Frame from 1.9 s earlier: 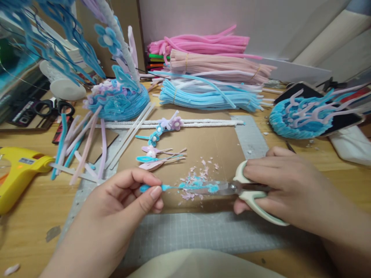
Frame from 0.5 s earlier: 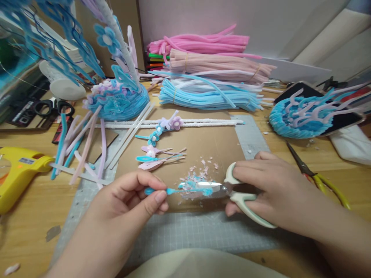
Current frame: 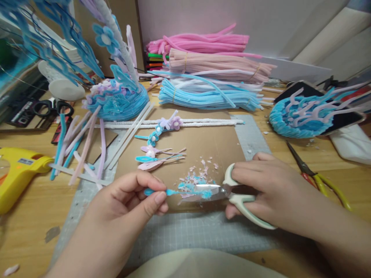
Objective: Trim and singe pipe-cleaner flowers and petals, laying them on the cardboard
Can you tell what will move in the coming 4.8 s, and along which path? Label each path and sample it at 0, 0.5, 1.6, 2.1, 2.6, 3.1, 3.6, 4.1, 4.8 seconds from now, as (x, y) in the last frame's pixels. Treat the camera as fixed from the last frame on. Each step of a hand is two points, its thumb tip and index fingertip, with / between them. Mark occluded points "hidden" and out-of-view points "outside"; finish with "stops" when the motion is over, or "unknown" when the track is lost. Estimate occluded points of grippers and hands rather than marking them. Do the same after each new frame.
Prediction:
cream-handled scissors: (227, 192) (228, 193) (243, 172) (234, 183) (232, 183) (230, 185) (233, 187) (236, 180) (227, 187)
blue pipe-cleaner petal: (162, 192) (161, 192) (151, 187) (141, 188) (142, 188) (145, 189) (147, 186) (149, 186) (157, 194)
left hand: (168, 193)/(163, 192) (169, 191)/(164, 189) (160, 183)/(157, 184) (149, 181)/(148, 190) (151, 183)/(147, 188) (153, 185)/(150, 187) (155, 180)/(151, 184) (159, 186)/(153, 185) (167, 196)/(163, 193)
right hand: (224, 203)/(243, 196) (221, 209)/(243, 201) (234, 185)/(262, 184) (226, 189)/(253, 185) (224, 192)/(252, 187) (224, 195)/(249, 188) (224, 198)/(253, 194) (224, 195)/(248, 185) (222, 192)/(249, 191)

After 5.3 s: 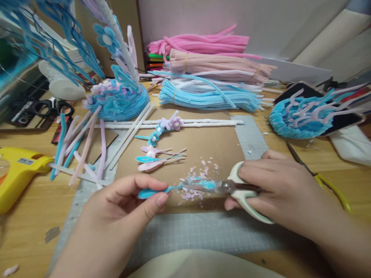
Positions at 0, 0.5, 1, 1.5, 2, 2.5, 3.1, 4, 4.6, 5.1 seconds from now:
cream-handled scissors: (230, 187) (226, 191) (226, 195) (223, 197) (223, 199) (223, 200) (247, 167) (237, 182) (235, 189) (239, 191)
blue pipe-cleaner petal: (157, 193) (159, 196) (163, 197) (166, 199) (167, 200) (167, 200) (162, 192) (143, 182) (146, 208) (154, 213)
left hand: (168, 196)/(162, 190) (169, 196)/(169, 195) (174, 193)/(164, 183) (179, 200)/(165, 189) (183, 200)/(168, 189) (182, 199)/(167, 189) (177, 192)/(165, 188) (161, 179)/(150, 180) (154, 180)/(157, 195) (173, 203)/(171, 219)
right hand: (223, 194)/(253, 198) (222, 195)/(246, 194) (220, 198)/(245, 196) (218, 198)/(242, 197) (220, 198)/(242, 200) (222, 198)/(239, 204) (234, 180)/(259, 181) (231, 187)/(257, 186) (241, 180)/(257, 190) (228, 192)/(250, 187)

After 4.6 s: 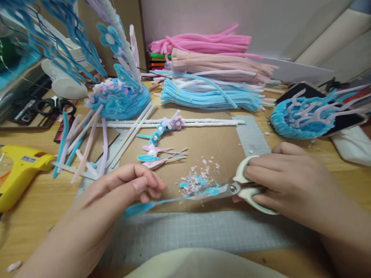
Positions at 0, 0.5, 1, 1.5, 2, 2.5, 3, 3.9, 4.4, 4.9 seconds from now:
cream-handled scissors: (237, 188) (240, 190) (234, 196) (234, 195) (233, 194) (232, 194) (233, 196) stops
blue pipe-cleaner petal: (148, 205) (156, 211) (180, 199) stops
left hand: (156, 178)/(159, 193) (174, 202)/(172, 217) (164, 203)/(179, 201) (166, 202)/(181, 202) (165, 205)/(179, 201) (164, 206)/(179, 202) (164, 206)/(181, 202) (165, 207)/(180, 203) (165, 208)/(178, 201) (158, 211)/(176, 201)
right hand: (242, 180)/(258, 190) (230, 191)/(252, 187) (229, 197)/(251, 197) (233, 197)/(253, 196) (231, 195)/(250, 196) (233, 191)/(251, 198) (239, 187)/(250, 200) (229, 196)/(250, 199) (231, 191)/(249, 200) (231, 191)/(249, 200)

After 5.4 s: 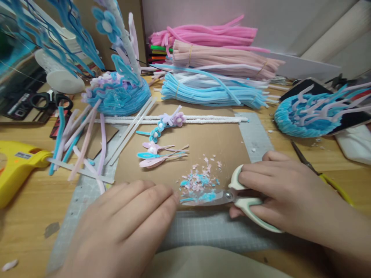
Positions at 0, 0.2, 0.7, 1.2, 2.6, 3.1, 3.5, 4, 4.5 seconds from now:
cream-handled scissors: (232, 196) (232, 196) (232, 198) (240, 182) (234, 200) stops
blue pipe-cleaner petal: (182, 201) (182, 201) (182, 201) (179, 201) (177, 213) stops
left hand: (153, 215)/(177, 199) (156, 213)/(176, 200) (151, 213)/(176, 199) (165, 205)/(179, 207) (174, 215)/(168, 229) (177, 212)/(169, 232) (175, 215)/(169, 232) stops
right hand: (236, 189)/(252, 200) (235, 190)/(251, 199) (229, 204)/(248, 200) (231, 195)/(261, 195) (242, 188)/(257, 200) (245, 183)/(252, 196) (244, 186)/(256, 200) (245, 184)/(252, 196) (242, 187)/(251, 197)

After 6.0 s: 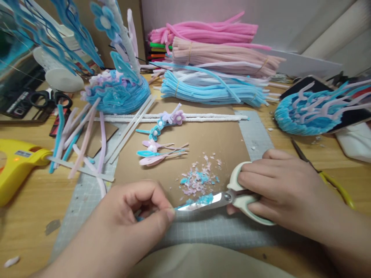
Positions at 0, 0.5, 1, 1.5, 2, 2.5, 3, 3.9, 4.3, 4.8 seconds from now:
cream-handled scissors: (231, 197) (242, 173) (230, 173) (227, 171) (236, 165) (238, 163) (243, 161) (237, 161) (245, 151) (260, 138)
blue pipe-cleaner petal: (176, 209) (156, 206) (154, 157) (143, 165) stops
lilac pipe-cleaner flower: (169, 118) (169, 118) (169, 118) (169, 118) (169, 118) (169, 118) (169, 118) (159, 90) (181, 246) (156, 209)
left hand: (175, 209)/(168, 225) (170, 194)/(166, 213) (162, 150)/(163, 146) (227, 188)/(230, 175) (205, 190)/(207, 177) (218, 196)/(216, 163) (198, 177)/(191, 186) (168, 91)/(161, 91) (192, 209)/(186, 221) (156, 172)/(159, 176)
right hand: (237, 185)/(251, 198) (237, 178)/(258, 179) (229, 180)/(245, 178) (236, 176)/(242, 171) (240, 175)/(254, 167) (243, 174)/(255, 166) (248, 173)/(260, 166) (234, 175)/(249, 168) (232, 164)/(252, 166) (237, 149)/(249, 154)

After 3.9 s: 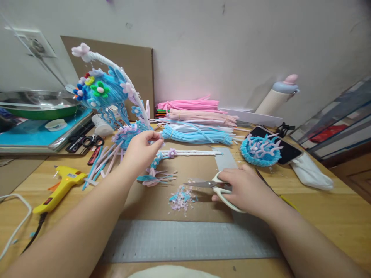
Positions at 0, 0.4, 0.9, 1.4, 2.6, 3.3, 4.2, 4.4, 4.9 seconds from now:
cream-handled scissors: (213, 185) (215, 176) (220, 167) (219, 165) (218, 168) stops
lilac pipe-cleaner flower: (161, 140) (162, 216) (153, 203) (145, 193) stops
left hand: (165, 140)/(162, 138) (173, 209)/(171, 222) (155, 189)/(157, 195) (200, 238)/(198, 222) (183, 276)/(179, 229) (185, 236)/(194, 224) (184, 188)/(185, 193) (185, 191)/(178, 197) (192, 234)/(183, 199)
right hand: (212, 196)/(222, 191) (207, 185)/(221, 187) (206, 174)/(218, 178) (207, 169)/(207, 163) (204, 175)/(217, 178) (204, 175)/(218, 178) (204, 176)/(219, 179) stops

